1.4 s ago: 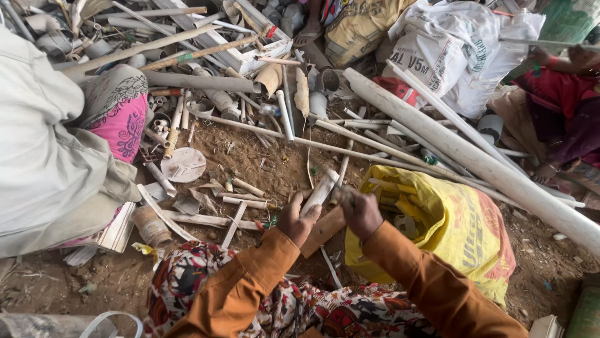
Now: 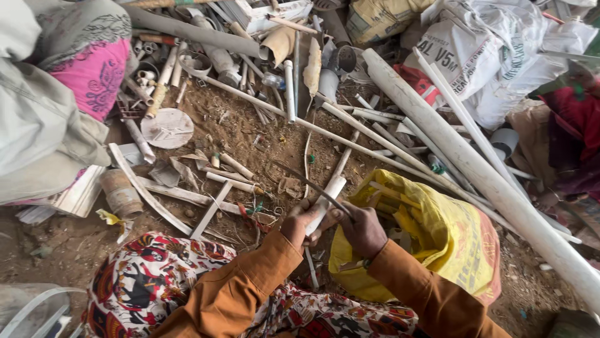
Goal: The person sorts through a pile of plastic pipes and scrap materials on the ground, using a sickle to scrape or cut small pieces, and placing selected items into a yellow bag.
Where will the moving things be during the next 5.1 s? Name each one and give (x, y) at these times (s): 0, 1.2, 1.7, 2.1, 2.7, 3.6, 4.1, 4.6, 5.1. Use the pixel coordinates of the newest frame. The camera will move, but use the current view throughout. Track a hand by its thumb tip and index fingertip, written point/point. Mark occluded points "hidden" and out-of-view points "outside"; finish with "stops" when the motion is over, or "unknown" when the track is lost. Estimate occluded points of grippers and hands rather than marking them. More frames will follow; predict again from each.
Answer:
sickle with blue handle: (323, 194) (523, 185) (477, 165) (461, 252) (403, 163) (409, 166) (362, 181) (352, 180) (325, 182)
short stained beige pipe piece: (236, 165) (236, 165) (236, 165) (236, 165) (269, 170) (287, 187) (329, 151) (334, 160) (324, 167)
left hand: (316, 209)/(320, 205) (377, 265)/(367, 240) (306, 215)/(303, 215) (240, 180)/(232, 167) (251, 161)/(253, 153) (273, 199)/(273, 183) (309, 163)/(313, 153) (298, 167)/(308, 155) (285, 170)/(299, 170)
right hand: (338, 207)/(336, 210) (521, 188)/(500, 210) (487, 204)/(484, 226) (475, 229)/(475, 244) (407, 182)/(403, 200) (408, 170)/(403, 183) (359, 176)/(358, 184) (347, 182)/(342, 180) (327, 198)/(325, 199)

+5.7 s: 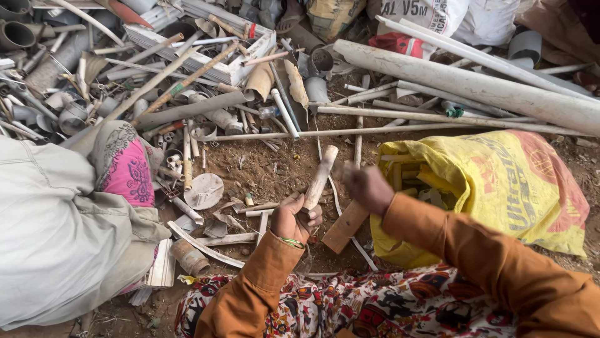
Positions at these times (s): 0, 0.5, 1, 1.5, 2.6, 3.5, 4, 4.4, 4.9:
sickle with blue handle: (345, 173) (329, 192) (339, 188) (345, 170) (344, 177) (354, 187) (351, 175) (348, 157) (330, 205)
short stained beige pipe piece: (320, 178) (323, 179) (322, 179) (329, 180) (329, 193) (325, 181) (327, 181) (327, 183) (326, 189)
left hand: (301, 195)/(312, 188) (307, 199)/(314, 187) (303, 198)/(314, 189) (306, 196)/(320, 188) (311, 193)/(332, 189) (315, 198)/(318, 180) (324, 202)/(323, 184) (327, 209)/(326, 189) (328, 209)/(327, 191)
right hand: (339, 175)/(339, 186) (334, 192)/(323, 185) (337, 192)/(334, 192) (341, 175)/(337, 178) (335, 206)/(347, 192) (348, 188)/(346, 189) (346, 182)/(345, 189) (349, 171)/(354, 176) (346, 210)/(343, 204)

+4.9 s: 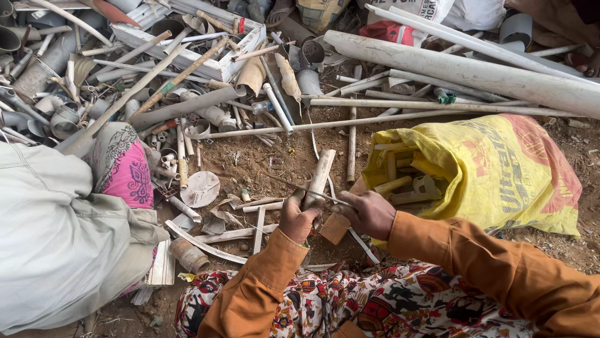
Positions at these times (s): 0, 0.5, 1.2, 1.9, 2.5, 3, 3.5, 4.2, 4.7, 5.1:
sickle with blue handle: (323, 196) (346, 173) (325, 186) (348, 163) (347, 170) (363, 132) (412, 86) (503, 194) (444, 150) (399, 116)
short stained beige pipe piece: (318, 180) (322, 176) (320, 177) (318, 177) (321, 177) (304, 173) (271, 175) hidden hidden hidden
left hand: (321, 200)/(320, 182) (320, 200)/(322, 181) (309, 193)/(319, 184) (304, 191)/(327, 185) (323, 196)/(314, 178) (306, 187)/(298, 182) (279, 176)/(268, 176) (374, 169)/(358, 147) (307, 231)/(294, 206) (222, 197)/(214, 181)
right hand: (340, 200)/(337, 195) (341, 178)/(344, 182) (336, 191)/(335, 190) (344, 178)/(339, 174) (343, 177)/(343, 176) (366, 147)/(373, 153) (408, 104)/(411, 118) (414, 111)/(408, 134) (373, 123)/(369, 149) (390, 113)/(381, 140)

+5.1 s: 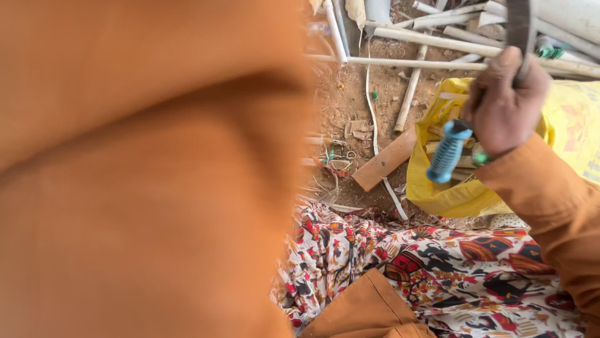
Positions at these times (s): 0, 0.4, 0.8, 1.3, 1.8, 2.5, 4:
sickle with blue handle: (511, 61) (405, 119) (407, 154) (406, 148) (410, 159) stops
thin white pipe with taped end: (314, 141) (314, 141) (314, 141) (322, 131) (346, 122) (350, 136) (364, 166)
yellow tape strip: (336, 150) (336, 150) (336, 150) (337, 122) (375, 101) (385, 112) (341, 131)
left hand: (279, 127)/(274, 111) (286, 106)/(285, 98) (300, 155)/(301, 151) (304, 145)/(303, 146) (318, 132)/(318, 140) (320, 146)/(312, 140) (324, 124)/(322, 127)
right hand: (497, 58)/(473, 91) (404, 112)/(398, 131) (405, 151)/(402, 167) (392, 156)/(405, 145) (371, 106)/(372, 100) (358, 130)/(362, 118) (343, 143)/(337, 144)

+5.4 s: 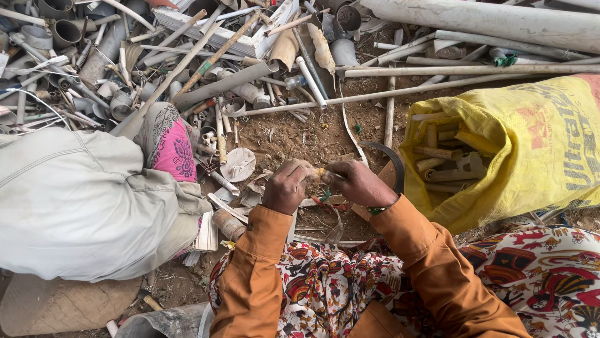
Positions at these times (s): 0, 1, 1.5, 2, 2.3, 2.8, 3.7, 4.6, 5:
thin white pipe with taped end: (345, 183) (352, 187) (354, 189) (352, 203) (355, 216) (410, 203) (378, 191) (373, 208) (373, 207)
yellow tape strip: (320, 173) (310, 160) (314, 159) (303, 168) (291, 176) (364, 170) (357, 172) (341, 173) (353, 182)
left hand: (309, 176)/(311, 172) (304, 149)/(303, 153) (304, 146)/(305, 149) (284, 152)/(284, 150) (263, 156)/(261, 151) (261, 144)/(273, 148) (350, 165)/(351, 173) (332, 169)/(328, 178) (353, 179)/(345, 179)
right hand: (324, 178)/(332, 182) (319, 174)/(318, 164) (326, 178)/(322, 164) (321, 195)/(317, 181) (324, 212)/(317, 199) (374, 195)/(377, 184) (372, 179)/(367, 174) (362, 186)/(358, 178) (347, 203)/(353, 178)

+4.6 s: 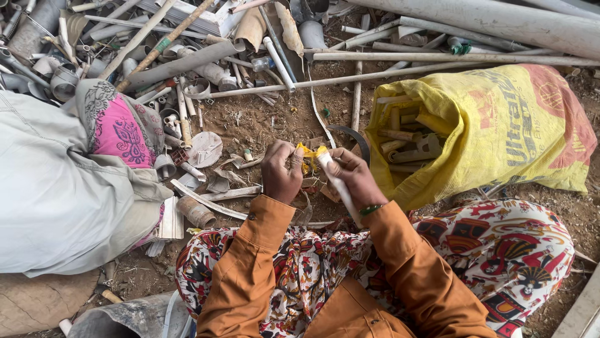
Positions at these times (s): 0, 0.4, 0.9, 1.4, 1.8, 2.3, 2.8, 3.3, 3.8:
thin white pipe with taped end: (339, 186) (339, 185) (348, 175) (339, 173) (335, 182) (352, 165) (345, 174) (352, 171) (348, 183)
yellow tape strip: (309, 153) (321, 162) (311, 164) (321, 168) (309, 167) (329, 148) (308, 154) (324, 183) (326, 179)
left hand: (300, 148)/(296, 157) (320, 159)/(313, 161) (304, 148)/(315, 167) (315, 154)/(321, 171) (301, 148)/(304, 166) (324, 159)/(315, 171) (289, 141)/(289, 146) (324, 156)/(316, 168) (328, 169)/(329, 180)
right hand: (329, 165)/(325, 158) (315, 181)/(320, 157) (331, 170)/(334, 159) (337, 159)/(328, 169) (324, 172)/(323, 164) (342, 155)/(343, 156) (325, 175)/(330, 166) (331, 169)/(334, 151) (346, 158)/(336, 172)

